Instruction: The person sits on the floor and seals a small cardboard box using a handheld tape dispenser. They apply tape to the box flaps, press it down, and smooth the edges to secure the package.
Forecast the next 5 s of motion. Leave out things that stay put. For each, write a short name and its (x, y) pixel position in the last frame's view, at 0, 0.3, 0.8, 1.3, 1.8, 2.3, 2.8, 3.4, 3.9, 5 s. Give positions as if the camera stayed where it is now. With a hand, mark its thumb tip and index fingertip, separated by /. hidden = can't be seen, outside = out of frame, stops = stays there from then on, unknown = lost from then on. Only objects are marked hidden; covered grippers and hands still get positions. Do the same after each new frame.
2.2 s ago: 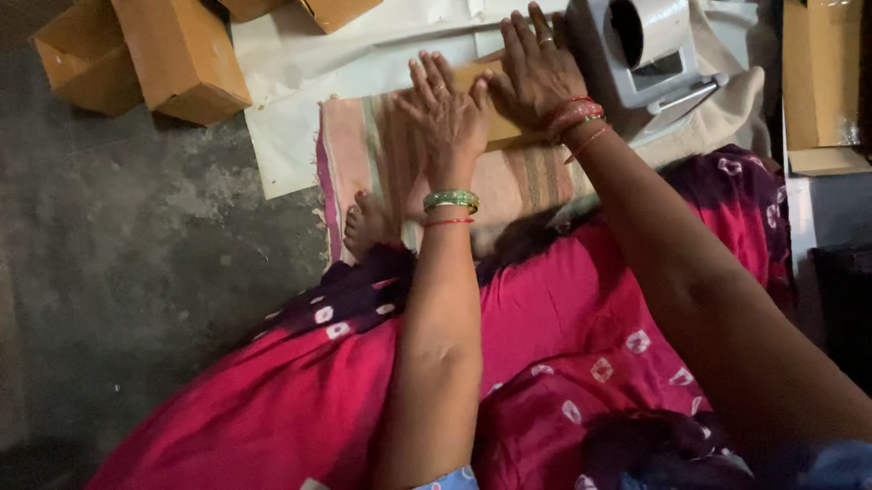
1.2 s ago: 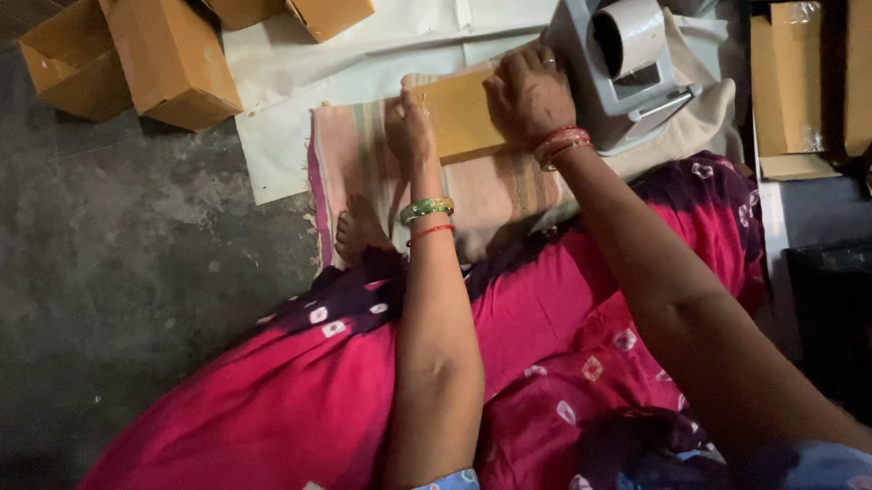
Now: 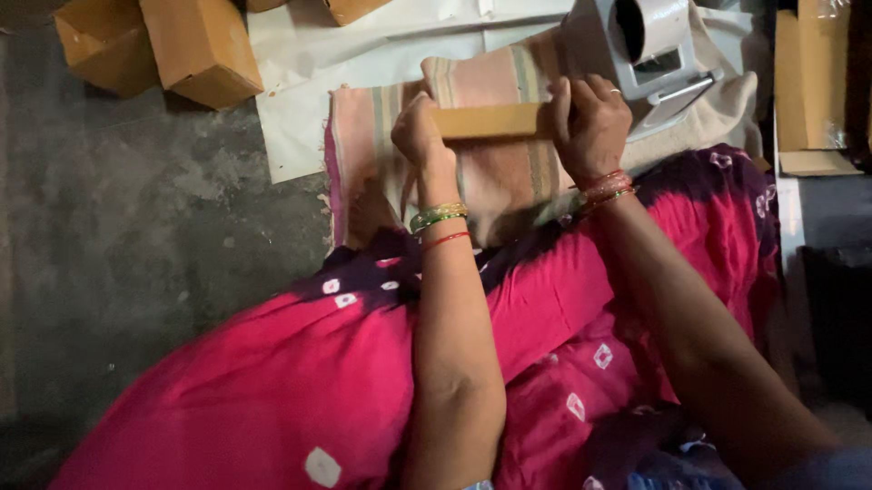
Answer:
small sealed brown cardboard box: (496, 122) (496, 133) (504, 134) (490, 141) (489, 133) (493, 125) (499, 124) (488, 122) (507, 144) hidden
left hand: (424, 96)/(431, 105) (436, 123)/(427, 118) (439, 101)/(423, 107) (447, 97)/(448, 94) (440, 91)/(430, 76) (443, 96)/(422, 62) (437, 99)/(443, 129) (428, 97)/(429, 102) (463, 102)/(425, 123) (427, 62)/(429, 66)
right hand: (561, 80)/(555, 89) (522, 123)/(529, 94) (470, 131)/(478, 80) (510, 125)/(523, 90) (544, 95)/(550, 68) (495, 93)/(506, 55) (519, 58)/(521, 54) (533, 88)/(527, 84) (465, 160)/(472, 105) unknown

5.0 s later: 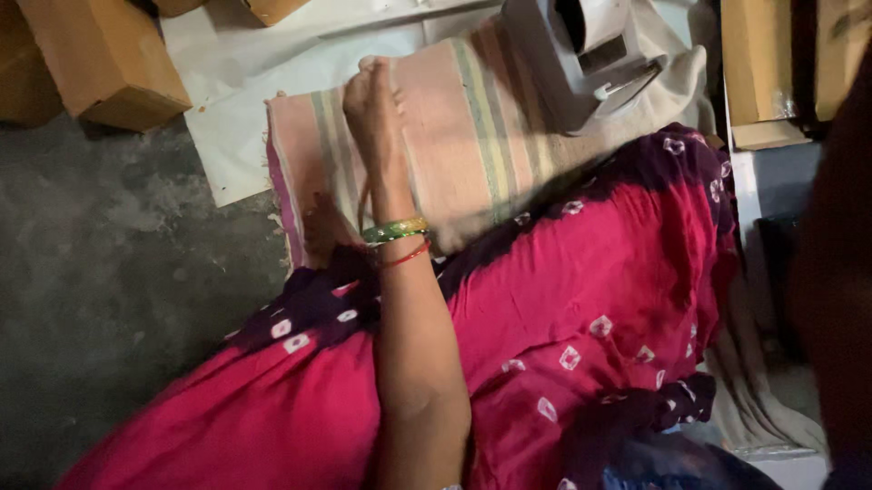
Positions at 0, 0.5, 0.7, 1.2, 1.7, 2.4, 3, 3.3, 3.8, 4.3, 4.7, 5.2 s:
flat brown cardboard box with flaps: (759, 57) (742, 53) (745, 57) (802, 19) (416, 91) (419, 93) (451, 60) (460, 45) (442, 63) (443, 79) (408, 121) (418, 97)
left hand: (377, 64)/(382, 65) (402, 72)/(399, 72) (404, 73)/(400, 70) (407, 65)/(402, 63) (330, 53)/(343, 30) (420, 64)/(396, 52) (437, 95)/(415, 45) (412, 74)/(401, 49) (391, 45)/(323, 22) (446, 59)/(400, 39) (399, 75)/(348, 69) (440, 83)/(344, 66)

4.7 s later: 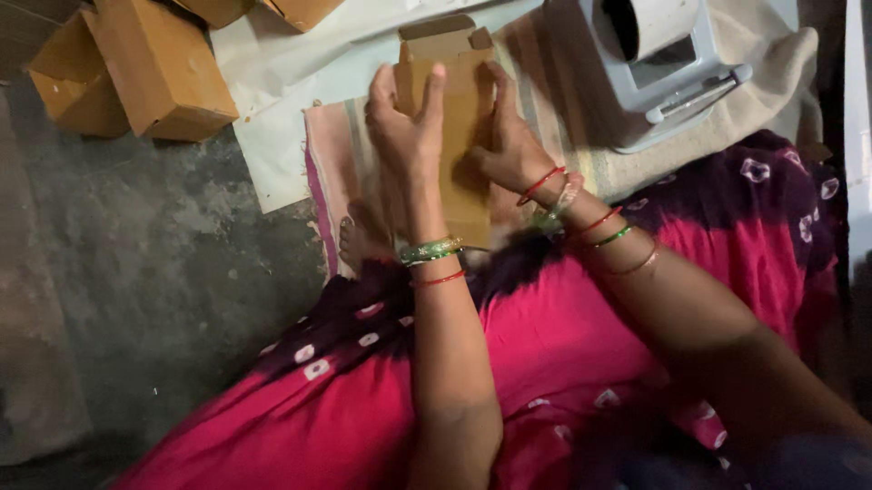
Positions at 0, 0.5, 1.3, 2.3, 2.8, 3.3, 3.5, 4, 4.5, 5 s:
flat brown cardboard box with flaps: (447, 136) (453, 118) (475, 95) (487, 109) (485, 108) (478, 114) (477, 114) (468, 135) (480, 150) (481, 153)
left hand: (444, 71)/(392, 63) (486, 88)/(385, 62) (521, 111)/(406, 1) (541, 120)/outside (527, 121)/outside (527, 112)/(469, 20) (525, 115)/(471, 44) (499, 120)/(483, 47) (550, 131)/(508, 58) (556, 131)/(506, 47)
right hand: (478, 149)/(498, 64) (477, 118)/(474, 67) (547, 50)/outside (557, 57)/(524, 17) (505, 84)/(509, 30) (507, 69)/(497, 45) (513, 57)/(509, 25) (525, 68)/(521, 34) (714, 57)/(737, 81) (795, 91)/(785, 95)

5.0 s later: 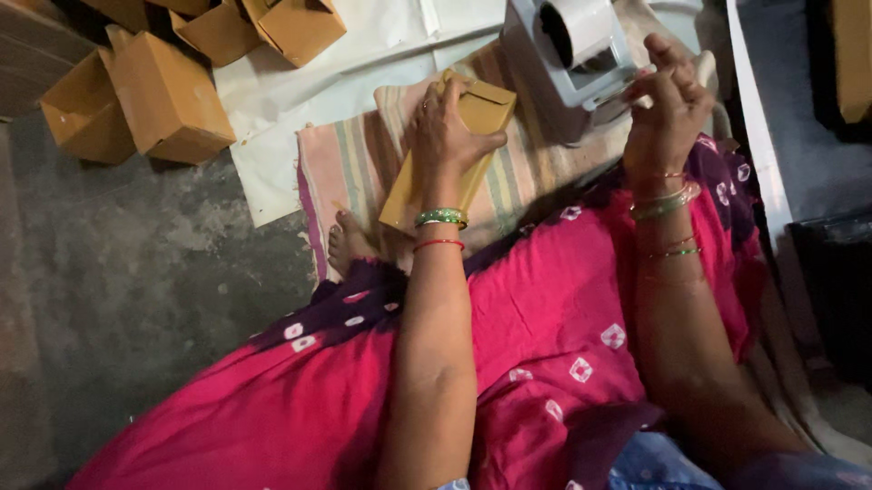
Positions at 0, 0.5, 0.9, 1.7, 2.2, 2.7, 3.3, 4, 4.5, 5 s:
left hand: (505, 133)/(461, 71) (501, 129)/(465, 80) (503, 125)/(467, 80) (454, 114)/(447, 71) (479, 119)/(446, 62) (468, 121)/(439, 62) (482, 123)/(458, 52) (477, 115)/(431, 53) (487, 124)/(433, 53) (495, 133)/(433, 55)
right hand: (654, 71)/(648, 74) (621, 107)/(628, 110) (657, 101)/(662, 98) (477, 66)/(487, 59) (501, 30)/(515, 33) (465, 90)/(465, 72) (478, 105)/(474, 83) (451, 96)/(447, 67) (493, 117)/(484, 103) (450, 97)/(441, 73)

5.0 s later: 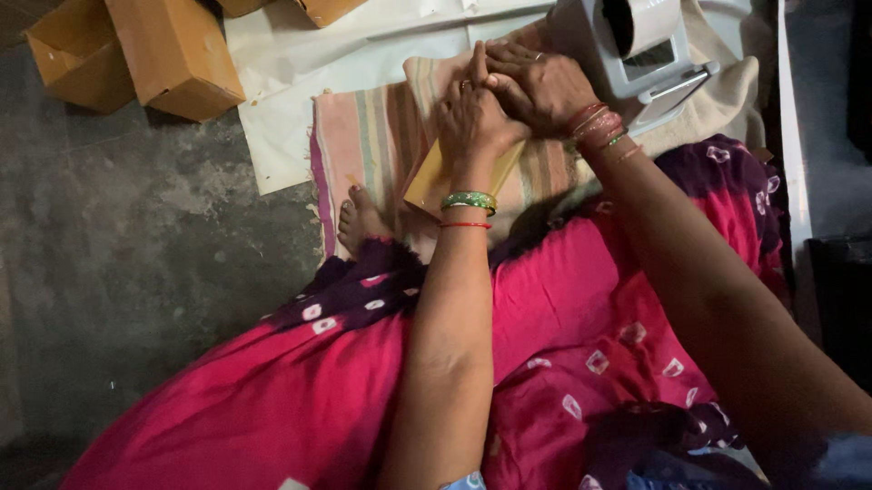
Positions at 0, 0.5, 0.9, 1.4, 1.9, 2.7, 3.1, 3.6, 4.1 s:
flat brown cardboard box with flaps: (478, 135) (479, 136) (484, 142) (453, 92) (496, 156) (481, 41) (488, 60) (497, 58) (501, 57)
left hand: (524, 132)/(473, 42) (512, 123)/(475, 42) (536, 127)/(469, 54) (425, 64)/(401, 42) (451, 104)/(452, 71) (402, 37)/(414, 29) (418, 35)/(432, 28) (428, 30)/(449, 22) (431, 47)/(452, 26)
right hand: (493, 87)/(483, 61) (528, 89)/(530, 89) (548, 116)/(548, 103) (536, 166)/(558, 79) (498, 195)/(499, 109) (458, 100)/outside (484, 66)/outside (512, 42)/outside (528, 27)/(534, 14)

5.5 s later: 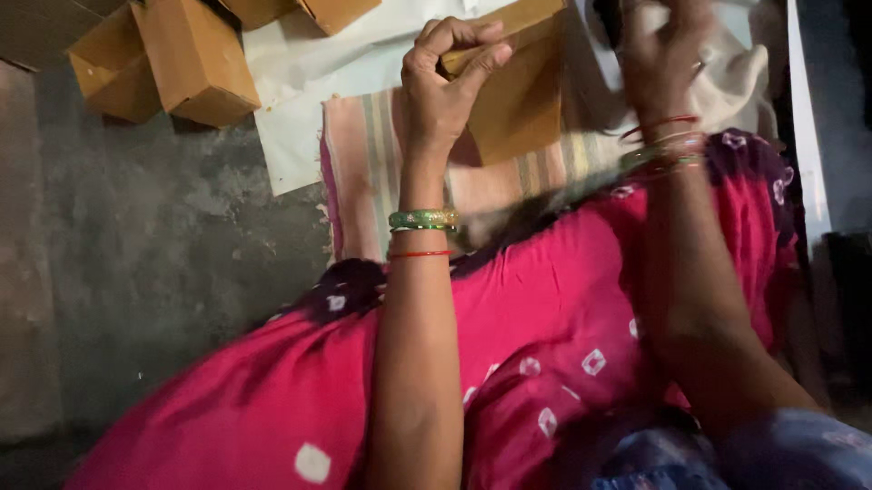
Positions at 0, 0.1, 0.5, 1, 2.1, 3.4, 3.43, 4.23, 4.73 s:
left hand: (508, 53)/(494, 41) (510, 47)/(496, 36) (516, 36)/(502, 27) (507, 31)/(486, 34) (499, 34)/(483, 36) (515, 51)/(499, 33) (517, 53)/(498, 34) (491, 22)/(492, 16) (514, 51)/(499, 35)
right hand: outside outside (657, 48)/(660, 79) (689, 20)/(695, 33) (665, 91)/(681, 91) (525, 42)/(543, 38) (524, 46)/(546, 38) unknown

